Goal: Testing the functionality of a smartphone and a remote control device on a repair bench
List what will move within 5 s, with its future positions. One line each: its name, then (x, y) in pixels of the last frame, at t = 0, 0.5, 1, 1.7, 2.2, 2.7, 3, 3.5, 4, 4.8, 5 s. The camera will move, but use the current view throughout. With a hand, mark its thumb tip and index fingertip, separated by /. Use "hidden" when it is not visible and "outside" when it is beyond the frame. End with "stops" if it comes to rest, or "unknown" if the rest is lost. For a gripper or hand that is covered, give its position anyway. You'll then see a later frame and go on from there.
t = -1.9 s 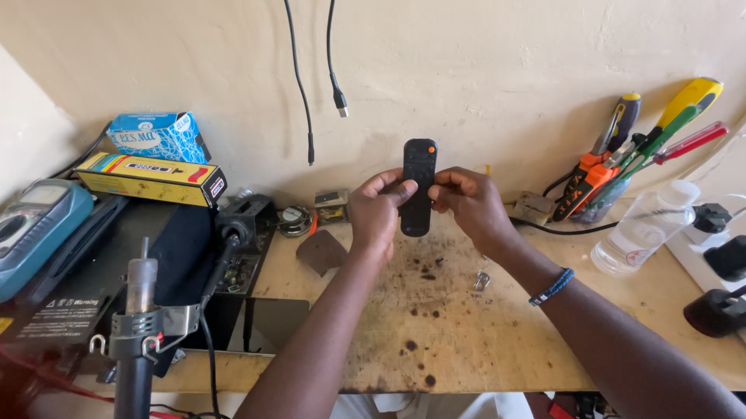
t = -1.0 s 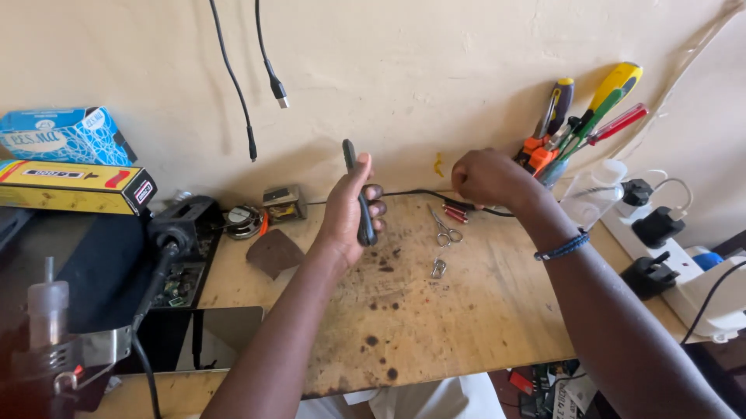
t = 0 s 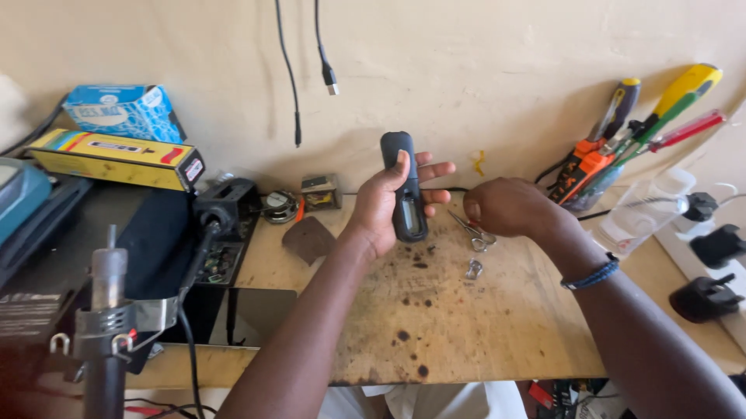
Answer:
black remote control: (404, 186) (401, 185) (401, 179) (394, 180) (396, 176) (398, 180) (395, 179) (394, 180) (387, 176) stops
small red battery: hidden hidden (470, 154) (429, 179) (420, 202) (406, 215) (403, 212) (398, 208) stops
small red battery: (480, 218) (480, 218) (480, 218) (480, 218) (480, 218) (480, 218) (480, 218) (480, 218) (480, 218) (431, 187) (422, 195)
left hand: (405, 150)/(430, 157) (390, 145)/(423, 156) (392, 141)/(423, 142) (387, 145)/(412, 146) (399, 146)/(418, 148) (406, 151)/(418, 154) (402, 147)/(416, 153) (400, 148)/(414, 154) (386, 142)/(403, 147) (383, 146)/(398, 153) (385, 146)/(398, 151)
right hand: (469, 208)/(469, 216) (468, 224)/(471, 215) (470, 158)/(467, 145) (426, 200)/(426, 153) (420, 197)/(419, 183) (406, 205)/(407, 196) (403, 200)/(403, 194) (400, 203)/(397, 199) (453, 170)/(447, 160) (433, 193)/(430, 166) (426, 202)/(424, 174)

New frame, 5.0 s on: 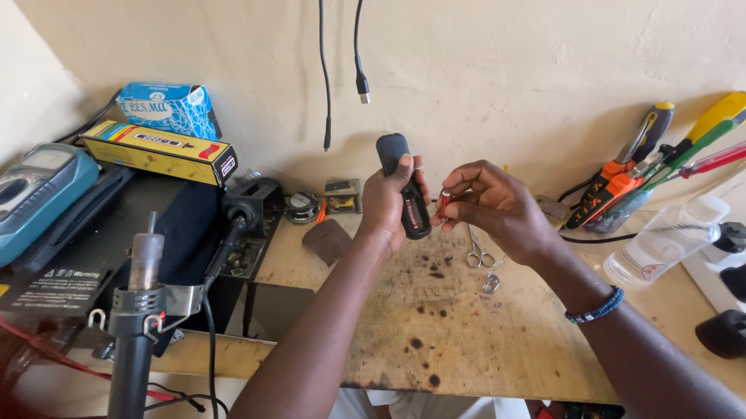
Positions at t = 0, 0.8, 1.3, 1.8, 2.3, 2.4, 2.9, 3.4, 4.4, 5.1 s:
black remote control: (404, 186) (395, 172) (400, 173) (409, 180) (416, 181) (416, 181) (414, 181) (409, 180) (411, 179) (405, 179)
small red battery: (443, 205) (446, 198) (456, 200) (453, 162) (455, 168) (453, 168) (452, 166) (437, 167) (449, 172) (470, 158)
left hand: (408, 155)/(420, 161) (401, 146)/(410, 144) (405, 148)/(415, 147) (431, 161)/(428, 157) (447, 164)/(439, 163) (447, 163)/(439, 163) (448, 162)/(440, 163) (434, 159)/(432, 167) (446, 162)/(438, 162) (417, 150)/(426, 157)
right hand: (446, 212)/(446, 184) (445, 208)/(448, 192) (450, 206)/(458, 193) (443, 165)/(444, 155) (441, 170)/(444, 160) (441, 168)/(444, 158) (439, 170)/(441, 158) (433, 176)/(435, 163) (437, 173)/(439, 164) (460, 163)/(469, 139)

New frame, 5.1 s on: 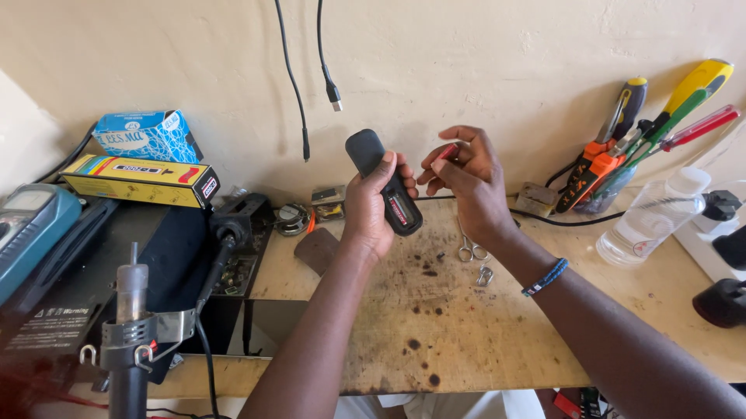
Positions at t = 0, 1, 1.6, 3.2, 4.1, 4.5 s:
black remote control: (385, 183) (365, 178) (377, 180) (424, 194) (419, 218) (404, 211)
small red battery: (397, 211) (380, 206) (389, 208) hidden hidden hidden
small red battery: (445, 156) (387, 204) (395, 207) hidden hidden hidden
smartphone: (247, 328) (247, 328) (247, 328) (247, 328) (238, 304) (327, 188)
left hand: (393, 154)/(404, 159) (366, 150)/(380, 148) (381, 154)/(394, 149) (422, 199)/(420, 195) (430, 187)/(422, 177) (406, 175)/(404, 176)
right hand: (436, 162)/(443, 137) (387, 214)/(387, 208) (402, 205)/(398, 199) (337, 207)/(334, 200) (275, 339)/(264, 275) (358, 248)/(338, 163)

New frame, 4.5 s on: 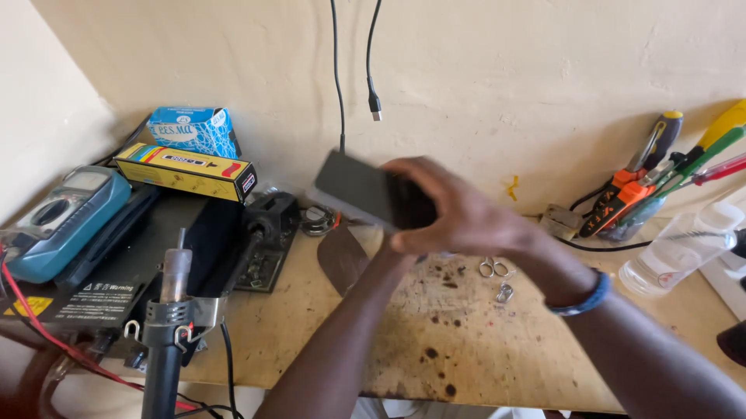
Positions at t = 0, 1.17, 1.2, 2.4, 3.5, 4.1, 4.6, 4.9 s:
black remote control: (437, 222) (389, 193) (389, 193) (449, 217) (450, 225) stops
smartphone: (373, 193) (460, 196) (460, 197) (511, 173) (499, 173) stops
left hand: (441, 188)/(437, 189) (420, 178)/(408, 167) (421, 179)/(408, 167) (469, 229)/(458, 234) (465, 236)/(451, 230) stops
right hand: (398, 253)/(384, 171) (469, 233)/(472, 166) (471, 233)/(471, 168) (480, 207)/(513, 157) (472, 226)/(516, 145) (486, 196)/(517, 153) (472, 212)/(512, 159) (500, 192)/(507, 153)

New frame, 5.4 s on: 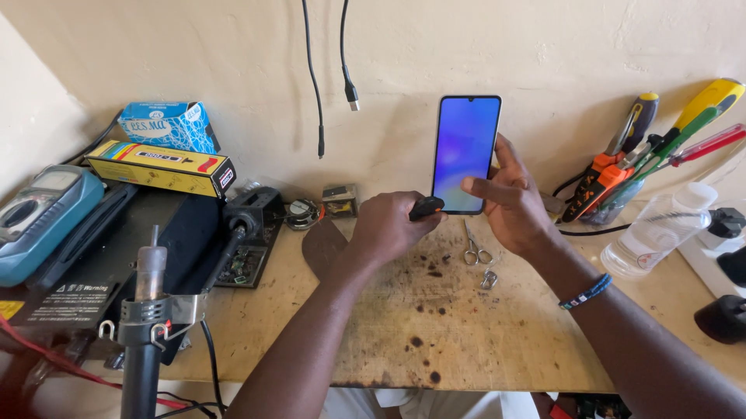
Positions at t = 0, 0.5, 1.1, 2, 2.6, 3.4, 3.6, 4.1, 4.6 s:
black remote control: (423, 208) (424, 208) (420, 207) (421, 209) (396, 187) (394, 180) (388, 178) (385, 182) (374, 173)
smartphone: (465, 155) (461, 155) (464, 153) (473, 152) (458, 157) (443, 174) (441, 185) (440, 198) (429, 191)
left hand: (443, 216)/(429, 210) (443, 212)/(432, 211) (441, 215)/(430, 206) (435, 217)/(429, 204) (414, 188)/(405, 180) (408, 182)/(403, 168) (410, 173)/(398, 158) (397, 181)/(394, 168) (383, 173)/(381, 159)
right hand: (463, 182)/(477, 123) (491, 147)/(451, 141) (450, 215)/(466, 145) (460, 175)/(476, 140) (467, 217)/(467, 154) (443, 206)/(445, 164) (446, 204)/(438, 168) (449, 229)/(433, 178) (418, 241)/(434, 175)

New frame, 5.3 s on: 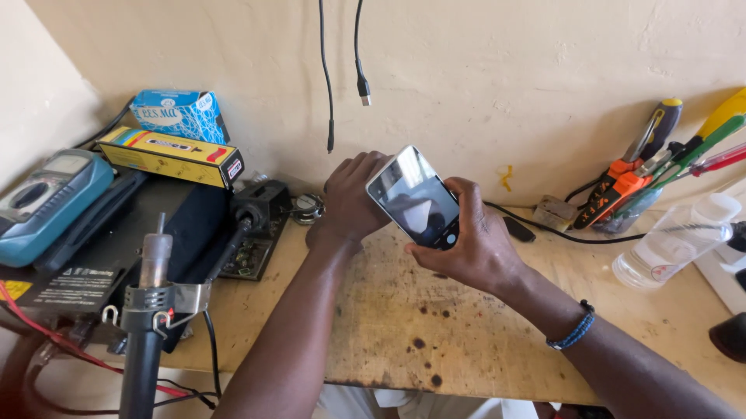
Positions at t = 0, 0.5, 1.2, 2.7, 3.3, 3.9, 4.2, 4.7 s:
smartphone: (417, 201) (414, 207) (428, 198) (407, 216) (409, 213) (413, 208) (415, 203) (425, 195)
left hand: (412, 187)/(401, 167) (418, 184)/(398, 161) (404, 174)/(397, 161) (420, 177)/(407, 167) (422, 187)/(408, 173) (422, 184)/(407, 169) (423, 182)/(406, 169) (410, 189)/(411, 156)
right hand: (412, 248)/(446, 182) (410, 251)/(440, 186) (414, 245)/(447, 183) (403, 260)/(436, 185) (406, 254)/(441, 184) (409, 253)/(445, 185) (407, 252)/(449, 179) (413, 239)/(460, 171)

